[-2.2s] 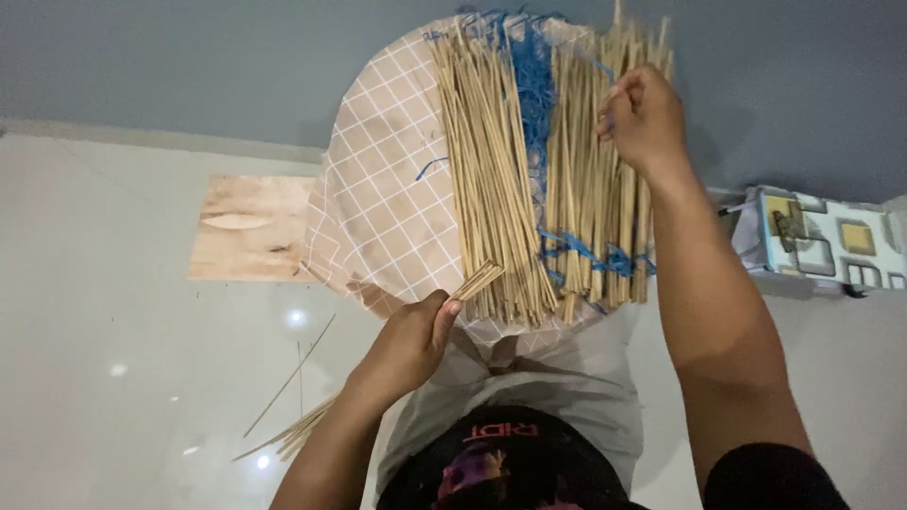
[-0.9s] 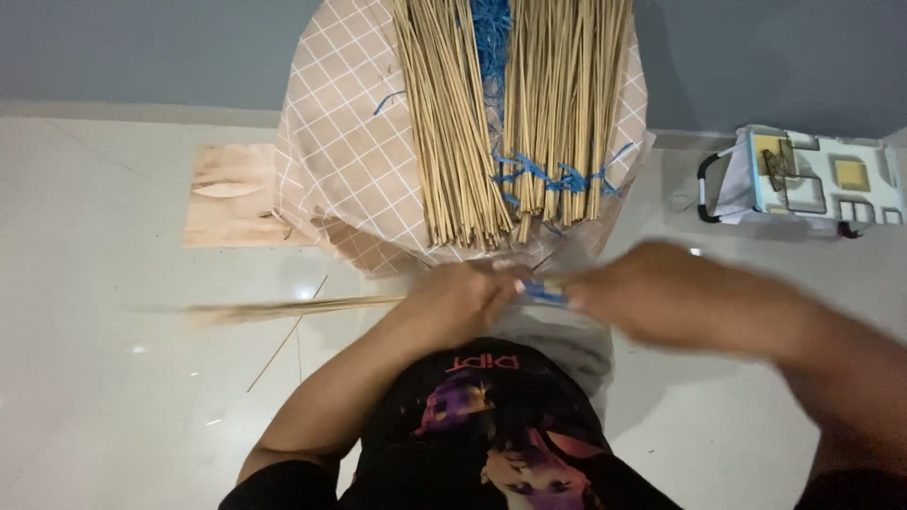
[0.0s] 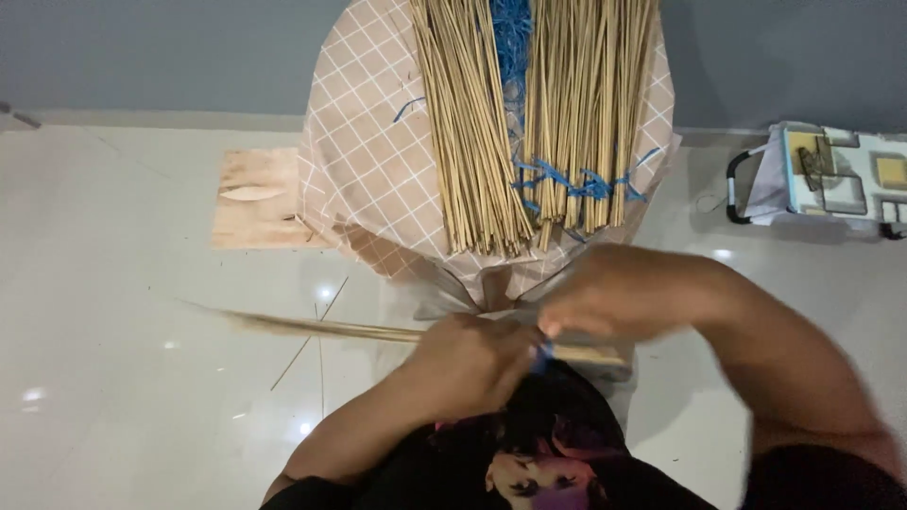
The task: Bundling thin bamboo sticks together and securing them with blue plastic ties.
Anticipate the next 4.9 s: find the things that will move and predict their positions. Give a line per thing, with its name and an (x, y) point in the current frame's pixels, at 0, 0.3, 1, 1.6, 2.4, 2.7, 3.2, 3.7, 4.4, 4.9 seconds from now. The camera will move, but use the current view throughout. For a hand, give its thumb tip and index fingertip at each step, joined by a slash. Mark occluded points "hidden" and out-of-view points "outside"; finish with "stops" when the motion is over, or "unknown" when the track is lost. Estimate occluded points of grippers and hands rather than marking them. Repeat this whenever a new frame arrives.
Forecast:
bundle of thin bamboo sticks: (404, 336) (306, 345) (397, 159) (527, 123) (506, 143) (504, 145) (512, 169) (519, 166) (513, 160) (513, 146)
blue plastic tie: (544, 351) (453, 257) (550, 277) (575, 252) (530, 223) (520, 224) (514, 264) (528, 261) (522, 242) (538, 245)
left hand: (529, 355)/(527, 347) (441, 262)/(437, 279) (550, 283)/(547, 260) (550, 250)/(559, 236) (514, 232)/(520, 228) (514, 234)/(513, 233) (509, 254)/(494, 229) (518, 260)/(524, 247) (489, 243)/(492, 257) (497, 243)/(492, 270)
right hand: (561, 312)/(554, 331) (467, 285)/(462, 304) (525, 286)/(517, 301) (554, 253)/(549, 243) (528, 227)/(527, 216) (525, 238)/(519, 218) (520, 257)/(521, 247) (533, 244)/(520, 237) (556, 245)/(546, 244) (574, 245)/(567, 242)

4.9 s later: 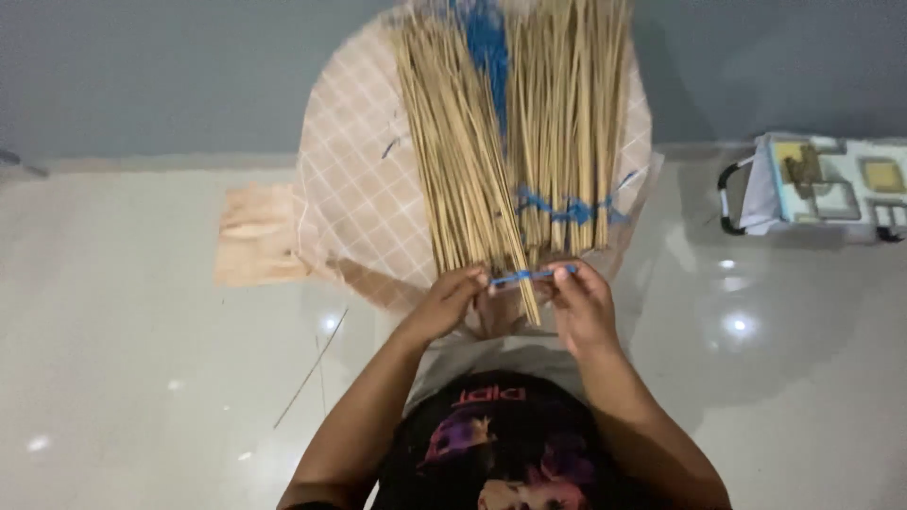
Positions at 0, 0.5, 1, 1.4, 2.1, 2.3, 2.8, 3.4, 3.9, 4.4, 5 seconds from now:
bundle of thin bamboo sticks: (493, 181) (483, 186) (605, 96) (597, 104) (597, 119) stops
blue plastic tie: (524, 275) (524, 309) (601, 181) (594, 198) stops
bundle of thin bamboo sticks: hidden hidden hidden hidden hidden hidden (415, 152) (406, 143) (401, 139) (423, 167) (407, 161)
left hand: (484, 274)/(482, 302) (521, 291)/(518, 291) (464, 290)/(473, 280) (432, 237)/(434, 232) (431, 219)/(420, 218) (441, 221)/(427, 222) (436, 205)/(433, 209) (434, 192)/(428, 197) (408, 211)/(426, 217) (449, 235)/(467, 237) (434, 242)/(448, 239)
right hand: (561, 271)/(555, 269) (521, 322)/(519, 288) (597, 191)/(597, 205) (581, 222)/(599, 192) (568, 232)/(582, 203) (567, 232)/(583, 212) (602, 264)/(614, 244) (600, 272)/(608, 249) (574, 263)/(568, 247) (473, 283)/(458, 298) (490, 283)/(478, 270)

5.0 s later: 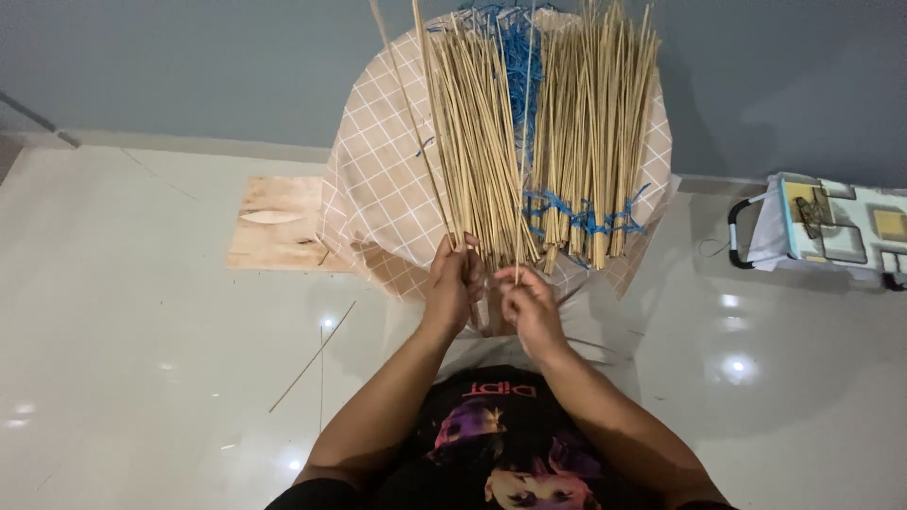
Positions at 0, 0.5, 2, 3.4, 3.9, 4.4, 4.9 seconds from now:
bundle of thin bamboo sticks: (444, 163) (459, 163) (317, 110) (480, 127) (376, 143) (431, 182) (450, 186)
left hand: (462, 244)/(475, 242) (473, 250)/(485, 235) (407, 189)/(401, 208) (460, 190)/(453, 203) (425, 224)/(437, 231) (478, 264)/(470, 292) (478, 270)/(484, 278)
right hand: (509, 290)/(498, 277) (494, 286)/(489, 287) (481, 301)/(478, 282) (480, 308)/(474, 296) (487, 292)/(480, 288) (505, 242)/(485, 239) (525, 245)/(511, 250)

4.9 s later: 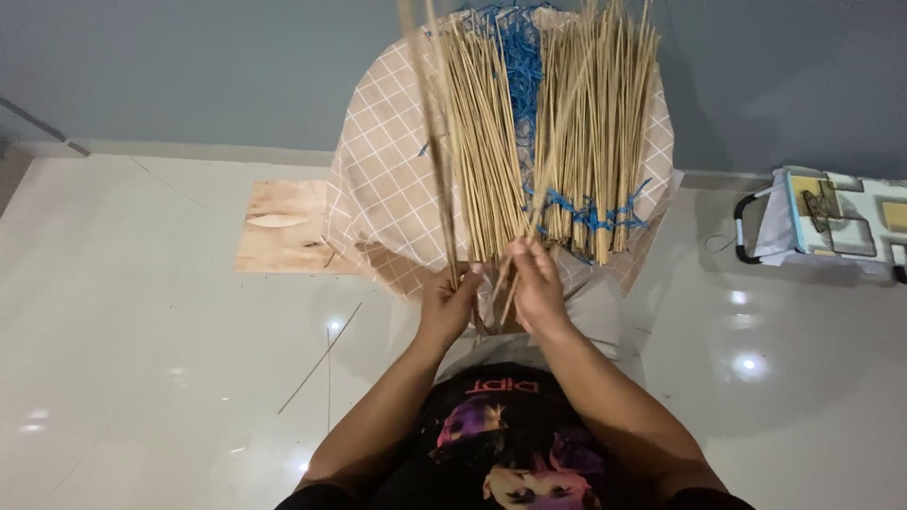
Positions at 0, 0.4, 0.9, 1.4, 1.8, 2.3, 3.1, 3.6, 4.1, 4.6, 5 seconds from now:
bundle of thin bamboo sticks: (445, 184) (516, 175) (424, 193) (224, 124) (370, 116) (384, 163) (293, 127) (289, 95) (475, 131) (453, 128) (319, 161)
left hand: (476, 267)/(482, 275) (499, 286)/(495, 295) (476, 256)/(468, 275) (297, 123)/(333, 163) (395, 158)/(393, 189) (425, 235)/(418, 259) (374, 186)/(404, 200) (394, 169)/(402, 194) (465, 215)/(446, 221) (433, 204)/(436, 214) (392, 236)/(390, 231)
right hand: (521, 240)/(508, 247) (501, 251)/(501, 253) (460, 298)/(459, 301) (491, 287)/(485, 278) (476, 282)/(473, 271) (476, 286)/(475, 282) (470, 312)/(465, 306) stops

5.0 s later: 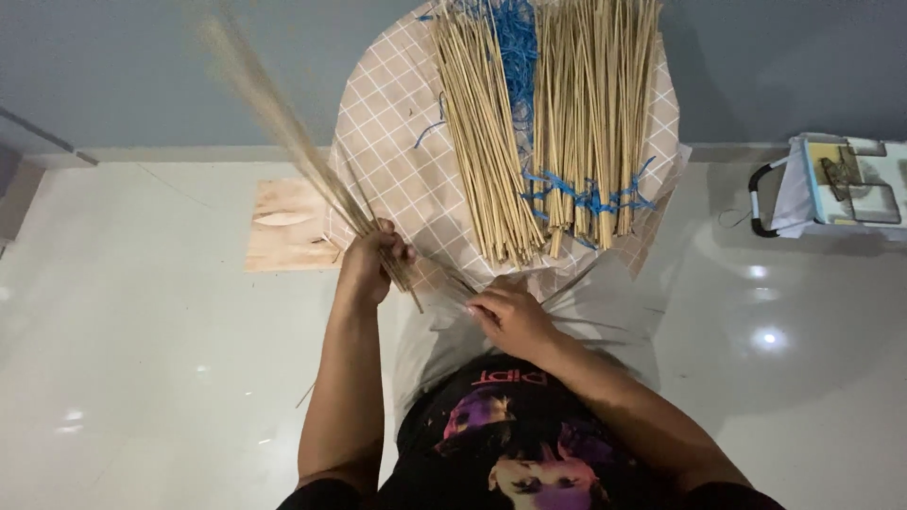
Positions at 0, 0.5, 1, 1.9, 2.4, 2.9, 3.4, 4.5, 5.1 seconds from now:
bundle of thin bamboo sticks: (312, 163) (250, 107) (271, 184) (295, 203) (318, 203) (285, 232) (285, 194) (390, 297) (356, 261)
left hand: (391, 234)/(389, 229) (356, 150)/(385, 182) (397, 192)/(431, 218) (427, 240)/(455, 278) (417, 220)/(447, 255) (403, 233)/(431, 273) (448, 246)/(461, 291) (478, 283)/(466, 292) (435, 201)/(423, 216)
right hand: (474, 304)/(472, 304) (480, 306)/(474, 305) (485, 289)/(494, 251) (487, 297)/(492, 307) (514, 248)/(515, 221) (498, 288)/(495, 260) (479, 310)/(478, 322) (511, 270)/(517, 257) (539, 35)/(533, 38)

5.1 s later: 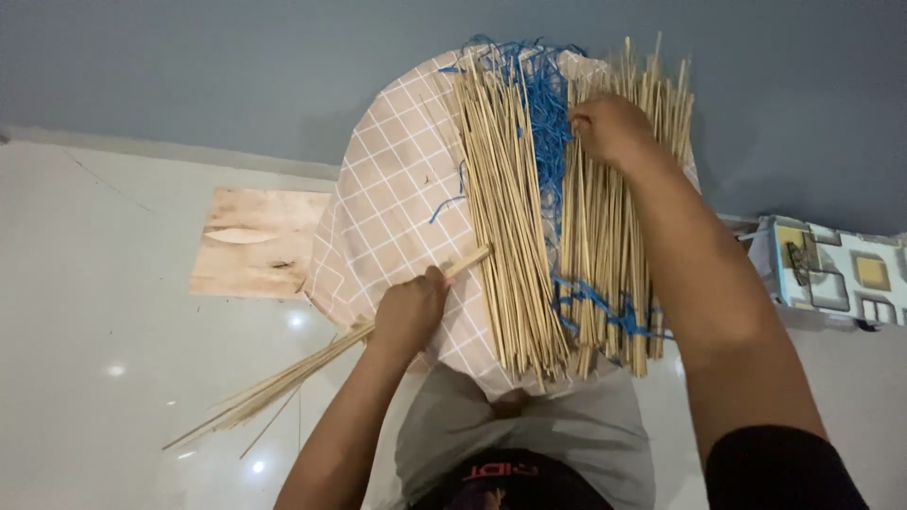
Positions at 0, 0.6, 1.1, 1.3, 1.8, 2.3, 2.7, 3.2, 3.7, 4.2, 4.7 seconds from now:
bundle of thin bamboo sticks: (347, 341) (344, 340) (331, 340) (328, 339) (333, 344) (337, 345) (340, 345) (344, 341) (471, 404) (482, 437) (473, 441)
blue plastic tie: hidden (568, 82) (623, 43) (593, 76) (595, 102) (580, 115) (563, 152) (647, 112) (531, 302) (580, 388) (577, 382)
left hand: (447, 282)/(429, 293) (449, 280)/(427, 288) (441, 274)/(419, 280) (435, 270)/(419, 281) (441, 277)/(425, 287) (446, 280)/(425, 287) (445, 281)/(423, 284) (442, 283)/(421, 284) (577, 407)/(561, 393) (589, 420)/(627, 360) (578, 411)/(603, 357)
right hand: (581, 120)/(571, 119) (593, 75)/(582, 79) (638, 65)/(638, 51) (608, 99)/(606, 93) (615, 104)/(607, 123) (594, 114)/(597, 74) (572, 165)/(572, 156) (673, 124)/(654, 105) (653, 252)/(640, 240) (631, 344)/(622, 332) (630, 408)/(614, 407)

